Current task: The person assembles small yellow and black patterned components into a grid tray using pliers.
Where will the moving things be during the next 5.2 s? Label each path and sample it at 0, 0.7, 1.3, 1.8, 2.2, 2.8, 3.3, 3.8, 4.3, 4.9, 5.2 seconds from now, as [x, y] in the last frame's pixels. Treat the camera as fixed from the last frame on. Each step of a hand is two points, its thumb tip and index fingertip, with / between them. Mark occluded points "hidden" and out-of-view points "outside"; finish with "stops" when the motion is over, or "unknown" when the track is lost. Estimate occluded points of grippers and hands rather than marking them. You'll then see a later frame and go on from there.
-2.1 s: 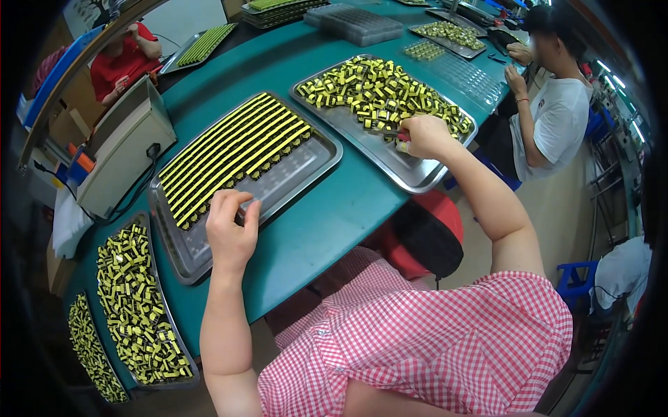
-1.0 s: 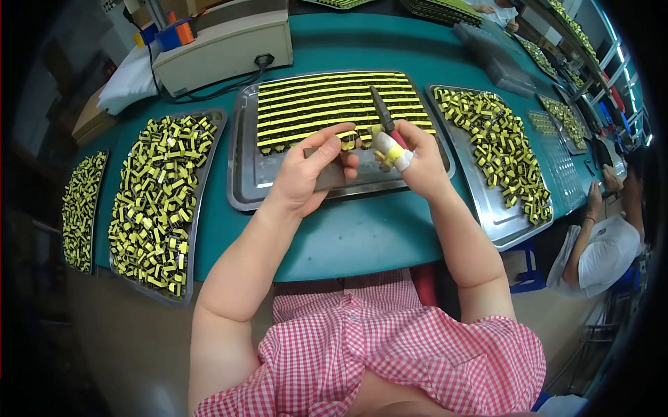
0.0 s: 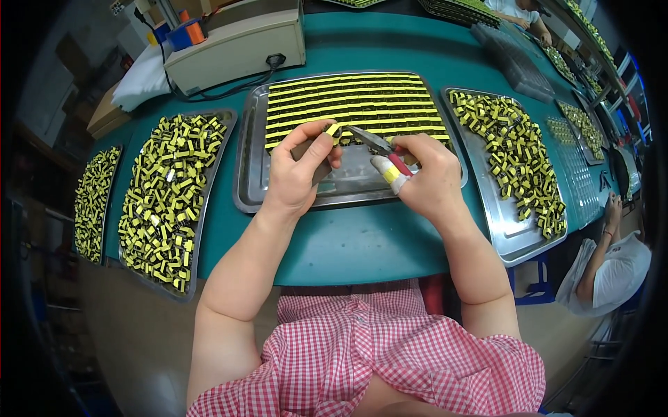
red-handled needle-nose pliers: [386, 151] [390, 154] [388, 157] [393, 159] [396, 161] [396, 164] [397, 164] [395, 166] [395, 167] [393, 169] [389, 166]
yellow and black component: [337, 132] [336, 138] [341, 143] [345, 147] [341, 150] stops
left hand: [326, 136]/[332, 122] [321, 127]/[341, 136] [334, 136]/[341, 143] [341, 145]/[342, 144] [340, 147]/[346, 141] [339, 149]/[346, 139] [341, 153]/[344, 136] [342, 151]/[344, 142] [339, 147]/[347, 143] stops
right hand: [383, 162]/[397, 143] [388, 163]/[397, 139] [388, 169]/[397, 144] [396, 171]/[402, 144] [402, 170]/[406, 144] [413, 169]/[408, 146] [415, 165]/[409, 142] [407, 170]/[408, 146] [403, 173]/[407, 149] [401, 179]/[408, 153] [392, 178]/[403, 152]

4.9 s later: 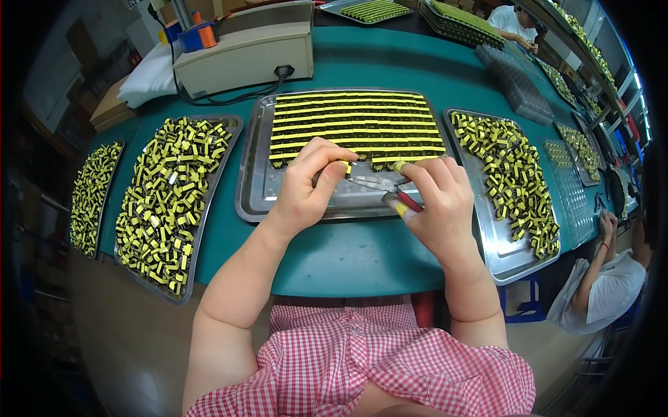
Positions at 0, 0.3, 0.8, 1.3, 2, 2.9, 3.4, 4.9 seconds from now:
red-handled needle-nose pliers: [395, 188] [390, 184] [387, 183] [384, 184] [383, 184] [384, 173] [396, 164] [387, 173]
small flat metal plate: hidden hidden hidden hidden hidden [329, 193] [321, 180] [307, 157]
yellow and black component: [345, 168] [346, 168] [346, 169] [344, 169] [342, 171] [346, 165] [342, 153] [335, 154]
left hand: [343, 162]/[351, 160] [343, 158]/[350, 162] [342, 161]/[346, 162] [339, 156]/[345, 161] [340, 157]/[344, 161] [332, 148]/[354, 155] [338, 156]/[345, 142] [339, 160]/[340, 149]
right hand: [401, 197]/[409, 172] [392, 195]/[405, 171] [384, 192]/[400, 175] [378, 191]/[394, 177] [377, 191]/[393, 177] [376, 184]/[392, 170] [386, 175]/[403, 158] [384, 183]/[398, 162]

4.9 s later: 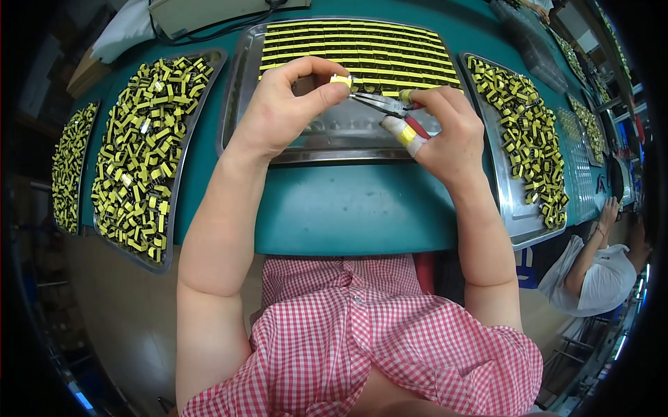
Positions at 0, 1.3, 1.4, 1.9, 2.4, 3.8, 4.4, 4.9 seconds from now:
small flat metal plate: [306, 84] [305, 90] [306, 91] [303, 89] [305, 91] [313, 114] [330, 123] [334, 125]
yellow and black component: [341, 82] [341, 89] [342, 90] [339, 88] [341, 90] [335, 79] [350, 83] [355, 84]
left hand: [346, 89]/[347, 77] [347, 95]/[346, 87] [347, 95]/[346, 88] [346, 94]/[344, 86] [346, 96]/[345, 87] [332, 71]/[338, 76] [334, 74]/[358, 72] [353, 88]/[361, 73]
right hand: [397, 121]/[417, 98] [392, 126]/[414, 108] [391, 127]/[414, 110] [390, 124]/[410, 103] [392, 126]/[412, 104] [390, 117]/[414, 98] [391, 120]/[413, 104] [392, 117]/[405, 110]

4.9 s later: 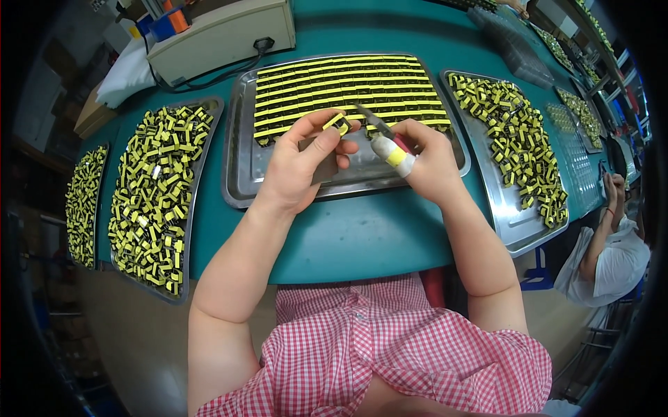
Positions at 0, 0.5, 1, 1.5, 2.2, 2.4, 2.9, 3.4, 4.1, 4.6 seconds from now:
red-handled needle-nose pliers: [387, 131] [394, 123] [387, 155] [371, 196] [366, 200] [359, 201] [359, 208] [352, 210] [399, 119] [332, 185]
small flat metal plate: [323, 164] [330, 156] [329, 166] [332, 172] [338, 175] [342, 178] [339, 180] [343, 183] [328, 153] [277, 130]
yellow and black component: [337, 124] [363, 143] [362, 155] [354, 175] [353, 178] [349, 181] [348, 183] [348, 186] [367, 136] [301, 111]
left hand: [334, 129]/[342, 112] [359, 150]/[366, 126] [302, 109]/[347, 115] [298, 114]/[358, 115] [312, 122]/[369, 120] [317, 123]/[376, 124] [305, 123]/[381, 127] [315, 129]/[383, 134] [357, 153]/[357, 127] [302, 118]/[300, 102]
right hand: [376, 148]/[388, 139] [391, 131]/[367, 139] [368, 168]/[372, 136] [369, 186]/[367, 163] [374, 190]/[365, 167] [370, 195]/[360, 170] [367, 200]/[360, 172] [365, 202]/[358, 176] [382, 137]/[370, 124] [338, 198]/[342, 170]

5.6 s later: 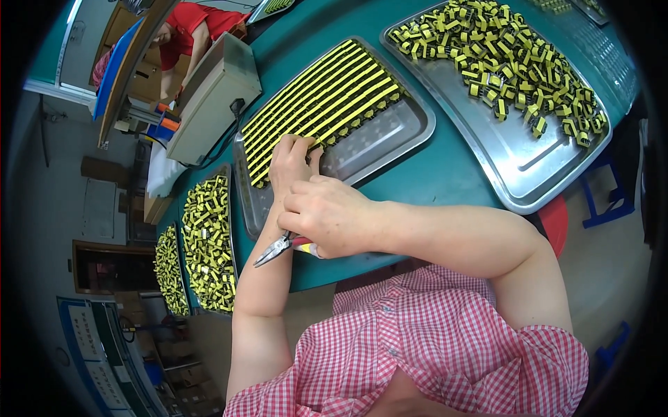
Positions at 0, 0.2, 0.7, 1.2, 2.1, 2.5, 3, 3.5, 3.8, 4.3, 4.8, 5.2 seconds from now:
red-handled needle-nose pliers: [286, 243] [286, 243] [275, 197] [472, 79] [309, 168] [288, 161] [342, 99] [326, 135] [328, 151] stops
small flat metal plate: hidden hidden hidden [305, 192] [305, 205] [295, 206] [290, 198] [290, 198] [286, 198] [279, 193] [272, 187] [271, 186]
yellow and black component: hidden hidden hidden hidden [310, 182] [297, 181] [285, 164] [284, 161] stops
left hand: [317, 154]/[310, 142] [317, 153]/[309, 140] [298, 182]/[294, 171] [319, 182]/[311, 173] [302, 177]/[320, 168] [294, 181]/[306, 162] [275, 170]/[285, 151] [282, 171]/[286, 148] [280, 172]/[284, 151] stops
right hand: [313, 238]/[294, 224] [313, 238]/[294, 224] [300, 198]/[288, 182] [467, 94]/[480, 84] [325, 180]/[311, 150] [297, 179]/[297, 147] [323, 84]/[322, 115] [322, 155]/[329, 131] [330, 166]/[338, 138] stops

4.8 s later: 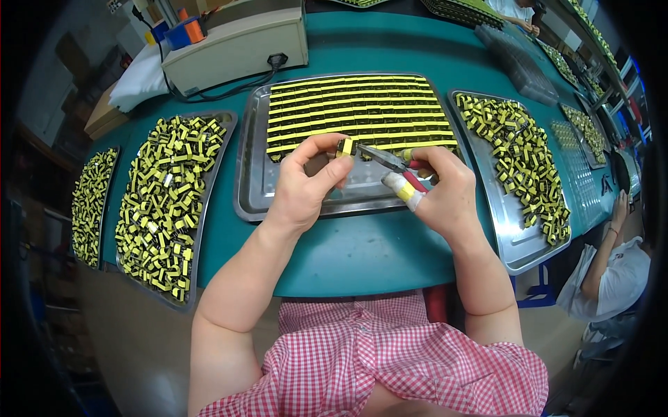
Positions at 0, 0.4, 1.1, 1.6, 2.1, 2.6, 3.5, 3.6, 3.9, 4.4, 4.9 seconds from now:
small flat metal plate: [318, 168] [318, 166] [318, 167] [320, 167] [320, 167] [320, 167] [324, 169] [324, 169] [328, 171] [333, 188] [329, 182]

